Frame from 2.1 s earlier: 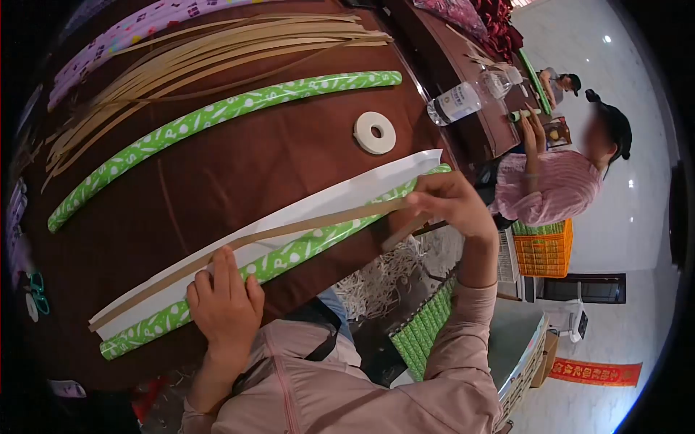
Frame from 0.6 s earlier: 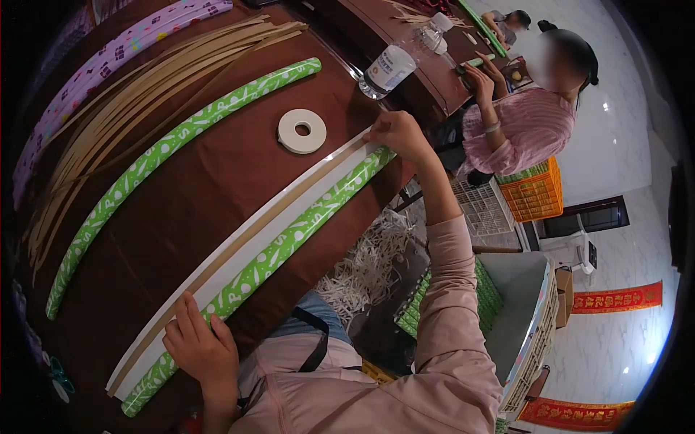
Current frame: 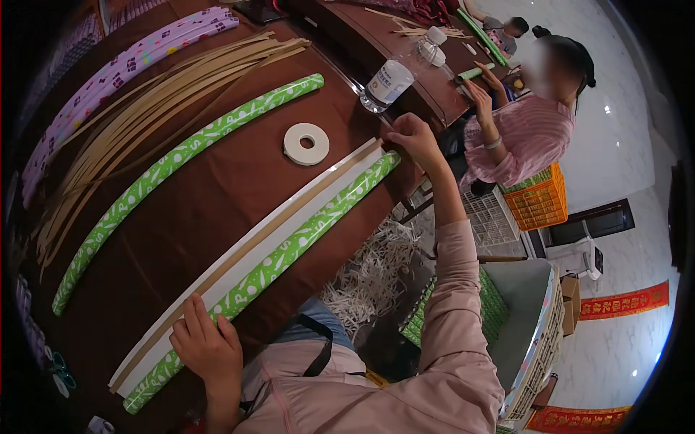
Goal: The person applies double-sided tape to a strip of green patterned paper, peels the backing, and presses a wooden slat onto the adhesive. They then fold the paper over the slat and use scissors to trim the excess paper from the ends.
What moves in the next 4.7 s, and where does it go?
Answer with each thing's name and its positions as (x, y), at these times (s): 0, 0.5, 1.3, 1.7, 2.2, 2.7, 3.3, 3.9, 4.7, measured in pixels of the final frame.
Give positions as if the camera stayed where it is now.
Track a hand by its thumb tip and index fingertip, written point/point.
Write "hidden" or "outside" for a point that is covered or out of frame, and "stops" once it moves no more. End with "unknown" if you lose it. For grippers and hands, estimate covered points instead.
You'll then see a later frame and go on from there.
green patterned wrapping paper sheet: (249, 269) (250, 271) (215, 308) (219, 304) (242, 283) (214, 311) (200, 322) (198, 328) (192, 333)
left hand: (215, 316)/(192, 295) (214, 316)/(193, 295) (221, 317)/(195, 298) (221, 317)/(198, 300) (221, 317)/(199, 297) (219, 317)/(195, 303) (230, 329)/(206, 317) (222, 341)/(203, 316) (233, 341)/(209, 316)
right hand: (386, 137)/(393, 131) (350, 194)/(349, 175) (279, 287)/(262, 244) (261, 292)/(249, 255) (332, 214)/(329, 189) (304, 193)/(293, 182) (148, 302)/(143, 301) (201, 279)/(185, 276) (203, 303)/(187, 299)

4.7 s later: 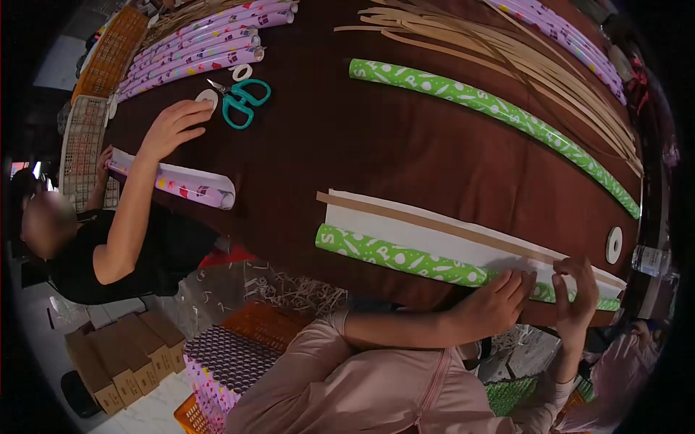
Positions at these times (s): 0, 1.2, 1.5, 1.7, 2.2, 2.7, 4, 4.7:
green patterned wrapping paper sheet: (494, 268) (527, 278) (508, 271) (501, 271) (499, 273) (504, 273) hidden (511, 276)
thin brown slat: (497, 244) (497, 244) (497, 244) (485, 229) (482, 228) (484, 226) (480, 223) (487, 219)
left hand: (513, 307)/(528, 277) (512, 307)/(535, 289) (363, 209)/(363, 193) (321, 186)/(322, 172) (323, 195)/(325, 179) (322, 196)/(325, 185) (304, 187)/(324, 184) (331, 186)/(338, 166)
right hand: (555, 276)/(558, 264) (534, 275)/(544, 257) stops

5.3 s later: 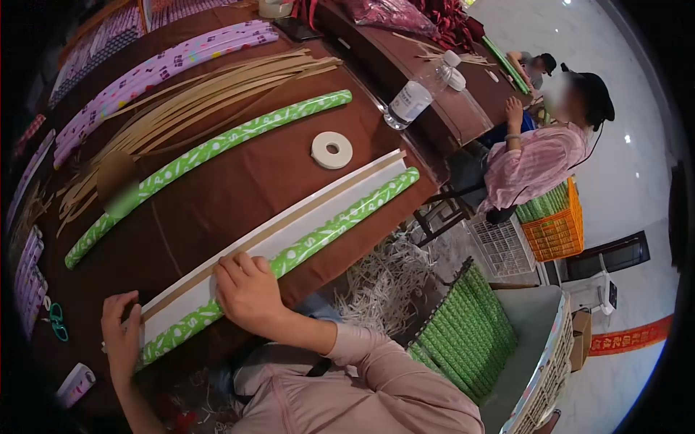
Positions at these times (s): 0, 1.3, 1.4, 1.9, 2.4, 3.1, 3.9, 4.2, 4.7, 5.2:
green patterned wrapping paper sheet: (276, 253) (235, 280) (234, 282) (234, 289) (235, 303) (227, 309) stops
thin brown slat: (266, 233) (249, 249) (249, 250) (256, 262) (274, 288) (278, 288) (287, 294) stops
left hand: (131, 308)/(129, 296) (190, 300)/(188, 285) (192, 304)/(192, 284) (209, 330)/(207, 302) (210, 330)/(209, 309) (211, 329)/(208, 305) (209, 328)/(208, 308) (218, 330)/(209, 309) (226, 329)/(210, 308) (213, 330)/(209, 308)
right hand: (221, 288)/(216, 265) (221, 318)/(215, 295) (220, 316)/(218, 295) (223, 315)/(224, 301) (268, 294)/(259, 309) (265, 297)/(258, 306) (272, 312)/(261, 304) (244, 320)/(234, 326) stops

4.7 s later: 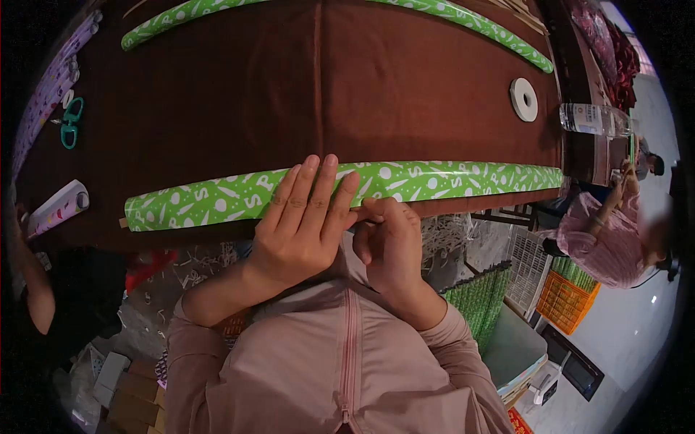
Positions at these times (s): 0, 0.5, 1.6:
green patterned wrapping paper sheet: (363, 183) (368, 182) (414, 180)
thin brown slat: (361, 190) (365, 190) (413, 186)
left hand: (351, 209)/(347, 172) (331, 202)/(347, 171) (322, 195)/(342, 172)
right hand: (373, 197)/(357, 207) (374, 201)/(354, 205) (456, 197)/(454, 197)

